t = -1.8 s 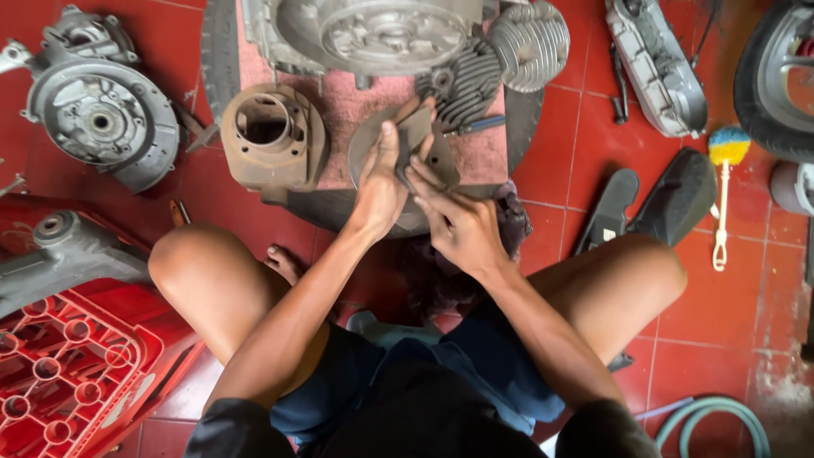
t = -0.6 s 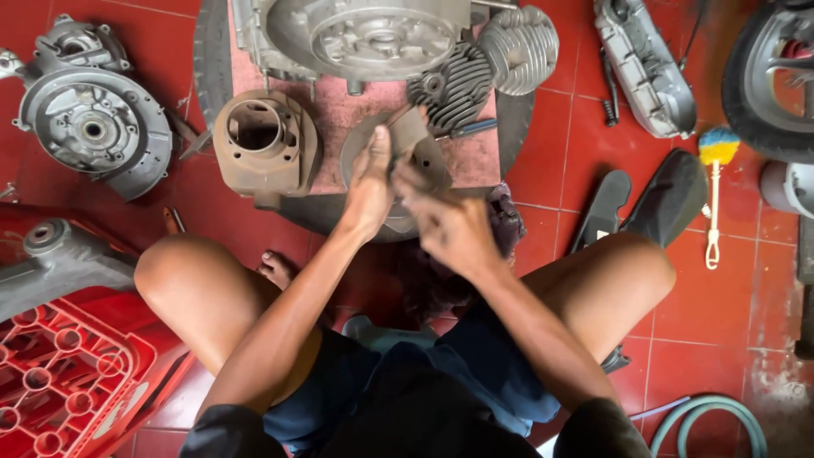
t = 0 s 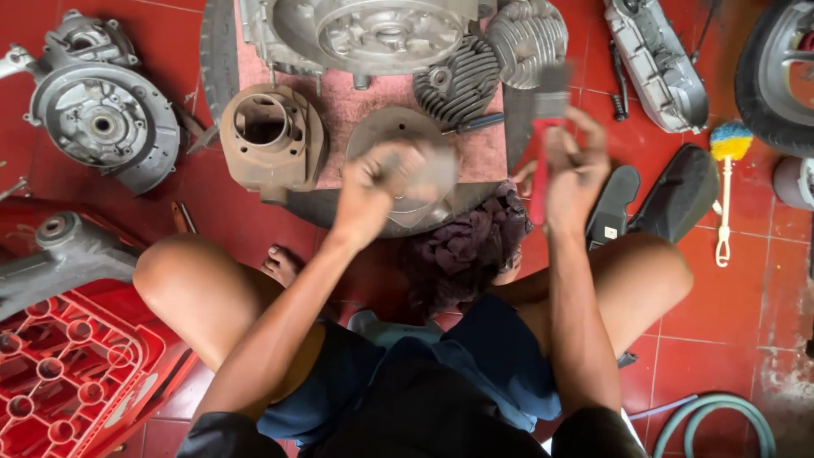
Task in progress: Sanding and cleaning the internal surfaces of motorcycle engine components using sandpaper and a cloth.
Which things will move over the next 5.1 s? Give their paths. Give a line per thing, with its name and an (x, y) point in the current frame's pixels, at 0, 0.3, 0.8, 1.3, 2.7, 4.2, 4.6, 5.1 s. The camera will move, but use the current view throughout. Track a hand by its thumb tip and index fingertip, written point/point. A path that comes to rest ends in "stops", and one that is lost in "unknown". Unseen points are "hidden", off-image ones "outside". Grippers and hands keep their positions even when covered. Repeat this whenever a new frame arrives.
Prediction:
red-handled paintbrush: (544, 140) (534, 176) (486, 126) (526, 161) (508, 163) (527, 160) (474, 170) (519, 167)
piece of sandpaper: (427, 168) (455, 276) (462, 221) (469, 165) stops
left hand: (427, 160)/(427, 148) (456, 273)/(469, 257) (499, 183)/(493, 154) (500, 203)/(492, 188) (437, 203)/(449, 197) (437, 217)/(431, 216) (426, 214)/(432, 207) (431, 217)/(437, 218)
right hand: (558, 131)/(570, 111) (548, 162)/(533, 140) (465, 139)/(457, 135) (489, 172)/(480, 182) (473, 162)/(461, 162) (493, 153)/(480, 157) (460, 179)/(454, 187) (488, 159)/(479, 162)

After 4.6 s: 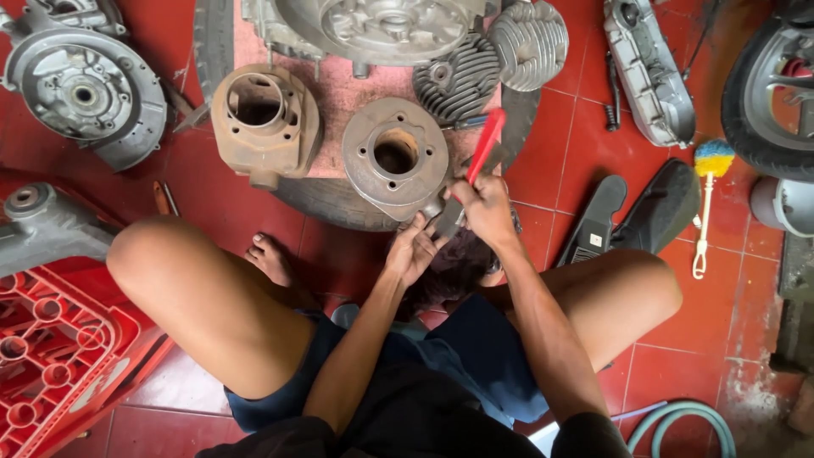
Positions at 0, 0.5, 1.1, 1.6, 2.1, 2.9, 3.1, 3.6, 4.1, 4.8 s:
red-handled paintbrush: (473, 170) (518, 170) (496, 164) (501, 177) (504, 195) (518, 179) (530, 184) (511, 179) (501, 184) (501, 182)
left hand: (422, 213)/(428, 207) (428, 216)/(433, 216) (439, 206)/(443, 201) (441, 201)/(448, 199) (440, 198)/(438, 224) (439, 203)/(442, 198) (429, 204)/(439, 197) (420, 207)/(429, 196) (422, 209)/(428, 202) (421, 209)/(429, 191)
right hand: (459, 179)/(453, 186) (488, 161)/(479, 162) (475, 163)/(464, 169) (467, 166)/(464, 169) (468, 174)/(470, 170) (480, 169)/(480, 164) (487, 169)/(483, 163) (475, 168)/(476, 166) (474, 175)/(478, 174) (469, 169)/(468, 164)

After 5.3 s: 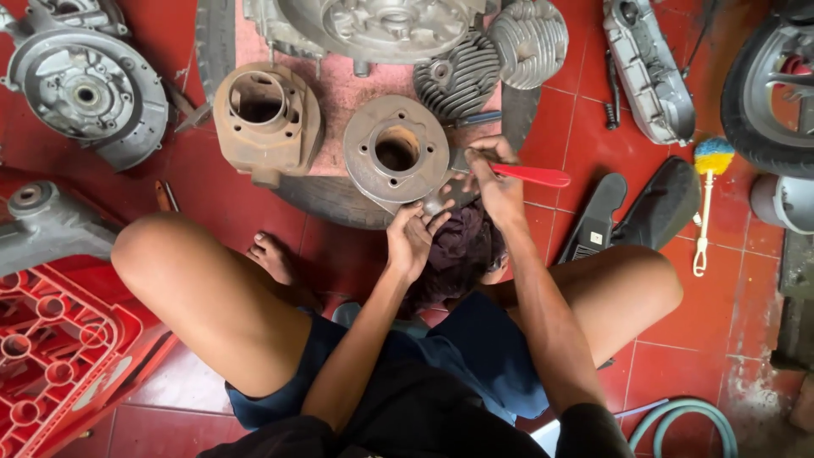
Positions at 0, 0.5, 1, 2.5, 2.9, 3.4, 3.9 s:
red-handled paintbrush: (509, 170) (497, 182) (503, 170) (501, 170) (506, 169) stops
left hand: (419, 204)/(430, 187) (419, 203)/(428, 182) (417, 203)/(428, 187) (416, 198)/(418, 210) (420, 197)/(418, 210) (418, 204)/(430, 194) (419, 203)/(430, 188)
right hand: (473, 151)/(477, 143) (480, 165)/(472, 156) (471, 157)/(469, 159) (469, 156)/(457, 161) (467, 153)/(459, 160) (466, 154)/(459, 158) (472, 153)/(469, 160)

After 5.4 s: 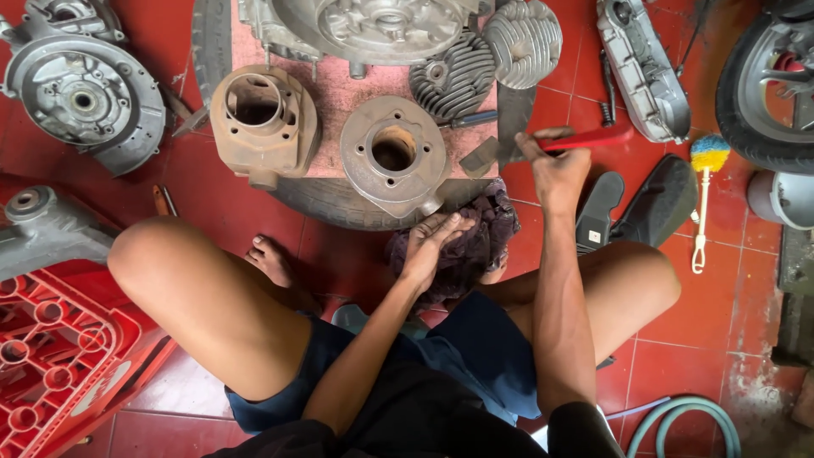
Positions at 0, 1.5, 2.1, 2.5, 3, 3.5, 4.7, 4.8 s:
red-handled paintbrush: (566, 142) (482, 125) stops
piece of sandpaper: (480, 158) (501, 171) (546, 212) (522, 201) (531, 195) (514, 205) (540, 219) (532, 214)
purple cloth rag: (466, 244) (466, 244) (458, 239) (458, 233) (471, 232) (464, 223) (456, 240) (459, 239)
left hand: (456, 217)/(462, 220) (460, 227)/(461, 216) (465, 223)/(470, 236) (477, 228)/(480, 207) (461, 219)/(465, 213) (464, 218)/(467, 210) (460, 227)/(464, 243) (470, 230)/(471, 219)
right hand: (520, 134)/(533, 133) (513, 145)/(513, 147) (546, 159)/(535, 185) (509, 185)/(504, 198) (547, 178)/(533, 191) (499, 192)/(497, 202) (550, 177)/(534, 197) (531, 175)/(523, 195)

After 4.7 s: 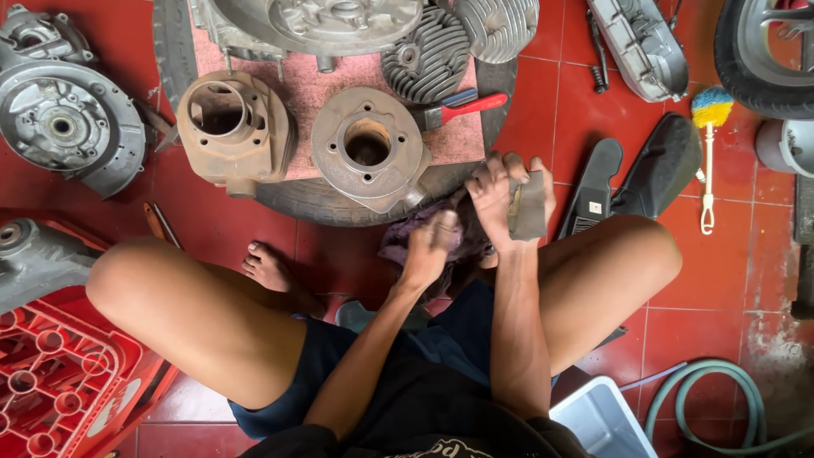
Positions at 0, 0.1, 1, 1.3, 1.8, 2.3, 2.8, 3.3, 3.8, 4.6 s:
piece of sandpaper: (528, 206) (521, 201) (435, 180) (440, 181) (448, 178) (454, 225) (452, 207) (446, 200) (441, 206) (452, 214)
purple cloth rag: (445, 233) (447, 232) (452, 223) (452, 218) (456, 220) (468, 216) (453, 222) (463, 224) (457, 229) (453, 236)
left hand: (453, 218)/(459, 233) (463, 220)/(463, 208) (445, 186)/(441, 184) (446, 192)/(444, 193) (446, 171)/(456, 175) (455, 214)/(458, 204) (435, 210)/(443, 204) (434, 202)/(434, 198) (430, 211)/(430, 208) (439, 211)/(446, 206)
right hand: (540, 159)/(525, 181) (520, 158)/(513, 179) (453, 216)/(456, 216) (446, 209)/(453, 206) (454, 218)/(454, 201) (474, 195)/(476, 187) (457, 211)/(459, 212) (441, 219)/(440, 221) (453, 202)/(451, 207) (479, 185)/(477, 181)

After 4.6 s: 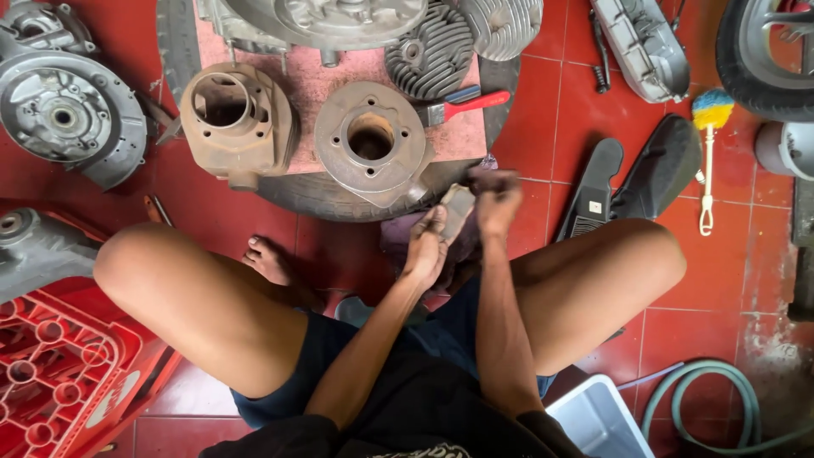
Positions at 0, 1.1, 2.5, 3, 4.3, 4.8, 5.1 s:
piece of sandpaper: (454, 211) (477, 185) (449, 166) (440, 165) stops
purple cloth rag: (455, 233) (441, 243) stops
left hand: (441, 208)/(449, 203) (424, 218)/(423, 214) (409, 189)/(386, 157) stops
right hand: (482, 182)/(480, 178) (485, 182)/(473, 174) (443, 156)/(451, 137) (441, 145)/(439, 155) (443, 147)/(442, 137) (443, 139)/(440, 128) (446, 153)/(439, 138)

